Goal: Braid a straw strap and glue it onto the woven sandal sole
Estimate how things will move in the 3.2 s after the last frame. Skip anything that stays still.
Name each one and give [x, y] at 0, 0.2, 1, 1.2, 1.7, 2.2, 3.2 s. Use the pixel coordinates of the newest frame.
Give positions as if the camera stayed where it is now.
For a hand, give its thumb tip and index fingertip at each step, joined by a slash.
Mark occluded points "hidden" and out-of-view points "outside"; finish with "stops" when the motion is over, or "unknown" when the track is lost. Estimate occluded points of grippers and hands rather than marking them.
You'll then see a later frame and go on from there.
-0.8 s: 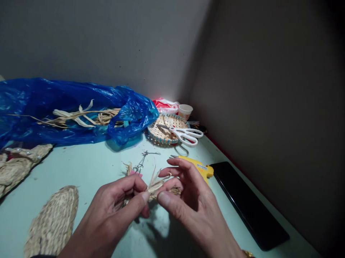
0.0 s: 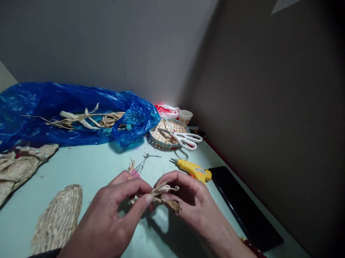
braided straw strap: [154, 195] [156, 197] [150, 199] [148, 199] [149, 204] [146, 201] [140, 197]
left hand: [153, 193]/[154, 206] [155, 194]/[162, 201] [152, 192]/[149, 200] [150, 188]/[148, 198] [151, 195]/[145, 211] unknown
right hand: [155, 196]/[159, 192] [153, 197]/[158, 199] [157, 194]/[157, 203] [155, 200]/[151, 201] [159, 209]/[161, 197] [196, 190]/[205, 195] unknown

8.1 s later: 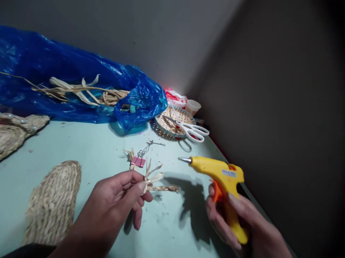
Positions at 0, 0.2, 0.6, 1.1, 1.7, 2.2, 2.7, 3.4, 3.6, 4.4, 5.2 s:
braided straw strap: [147, 185] [148, 187] [148, 189] [151, 193] [155, 197] [157, 200] [155, 204] [150, 209] [151, 204] [160, 200] [151, 184]
yellow hot glue gun: [224, 179] [210, 176] [200, 180] [199, 174] [199, 174] [199, 174] [199, 174] [199, 174] [199, 174] [199, 174] [195, 176]
left hand: [147, 179]/[149, 194] [149, 179]/[147, 198] [149, 183]/[149, 199] [152, 186]/[149, 205] [155, 196]/[154, 215] [161, 203]/[157, 216] [158, 208]/[154, 220] [161, 208]/[159, 221] [161, 203]/[161, 210] [171, 208]/[162, 207] [154, 187]/[151, 193]
right hand: [226, 193]/[209, 203] [214, 178]/[200, 198] [208, 187]/[220, 208] [171, 202]/[167, 208] [169, 205]/[165, 207] [170, 195]/[174, 190] [160, 203]/[166, 213] [177, 216]/[161, 218] [176, 219]/[164, 216] [169, 199]/[175, 208] [200, 184]/[208, 191]

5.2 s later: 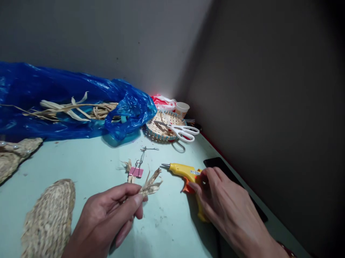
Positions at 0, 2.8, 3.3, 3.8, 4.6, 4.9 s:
braided straw strap: [143, 191] [140, 186] [140, 187] [140, 188] [144, 208] [144, 209]
yellow hot glue gun: [190, 176] hidden hidden [209, 169] [190, 174] [190, 174]
left hand: [146, 193]/[145, 199] [143, 186]/[141, 200] [144, 186]/[141, 199] [142, 186]/[143, 196] [153, 206]/[153, 222] [152, 210]/[152, 222]

